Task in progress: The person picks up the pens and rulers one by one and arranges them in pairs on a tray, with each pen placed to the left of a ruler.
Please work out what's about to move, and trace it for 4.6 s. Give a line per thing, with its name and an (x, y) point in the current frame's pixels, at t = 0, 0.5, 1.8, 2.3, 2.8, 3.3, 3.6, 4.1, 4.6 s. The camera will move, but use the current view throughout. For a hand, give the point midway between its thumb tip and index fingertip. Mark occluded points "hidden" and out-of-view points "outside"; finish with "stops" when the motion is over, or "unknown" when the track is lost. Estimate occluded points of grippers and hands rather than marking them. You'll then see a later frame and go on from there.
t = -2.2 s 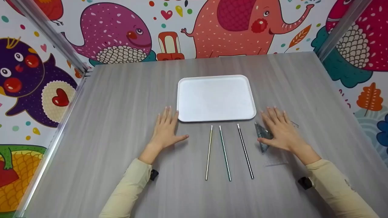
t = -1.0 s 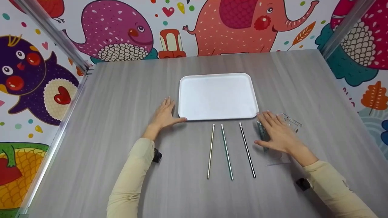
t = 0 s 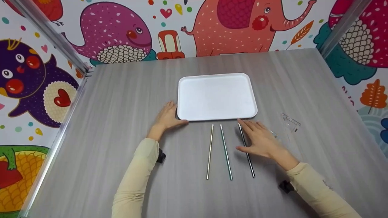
gold pencil: (210, 152) (210, 152) (210, 152) (211, 150) (209, 147) (207, 149) (212, 145) (211, 142) (210, 133)
right hand: (237, 136) (226, 144) (213, 167) (207, 171) (216, 170) (215, 170) (218, 169) (217, 163) (216, 152)

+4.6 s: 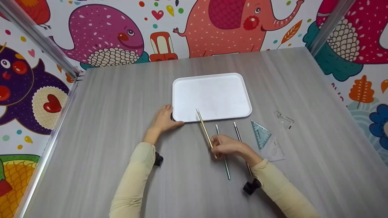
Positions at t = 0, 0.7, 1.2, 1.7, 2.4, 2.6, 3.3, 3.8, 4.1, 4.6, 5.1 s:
gold pencil: (206, 133) (201, 120) (195, 113) (192, 109) (187, 104) (184, 101) (183, 101) stops
right hand: (213, 152) (206, 140) (198, 133) (195, 128) (187, 120) (185, 117) (184, 116) stops

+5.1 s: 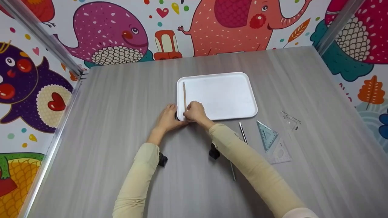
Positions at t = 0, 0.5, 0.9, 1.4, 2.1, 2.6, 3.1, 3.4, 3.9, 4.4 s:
right hand: (187, 114) (188, 112) (192, 110) (199, 113) (208, 126) (222, 135) (243, 136) (249, 139) (259, 135) (268, 137)

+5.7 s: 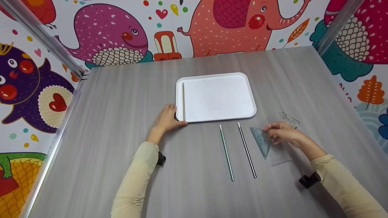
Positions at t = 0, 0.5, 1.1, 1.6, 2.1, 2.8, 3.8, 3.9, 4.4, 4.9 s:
blue triangle ruler: (263, 140) (255, 141) (239, 135) (232, 133) (219, 126) (212, 115) (202, 106) (200, 106) (198, 102) (196, 98)
right hand: (266, 136) (259, 135) (244, 129) (237, 127) (226, 122) (217, 113) (208, 104) (207, 104) (205, 101) (203, 99)

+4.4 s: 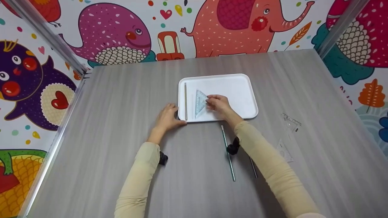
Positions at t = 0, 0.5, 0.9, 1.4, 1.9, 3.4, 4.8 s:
right hand: (207, 102) (205, 99) (202, 99) (201, 99) (201, 97) (211, 97) (222, 129)

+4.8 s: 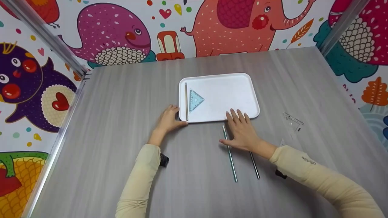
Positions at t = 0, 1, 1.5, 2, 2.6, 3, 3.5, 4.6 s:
right hand: (223, 129) (230, 150) (232, 154) (232, 162) (234, 170) (235, 172) (236, 172) (229, 173)

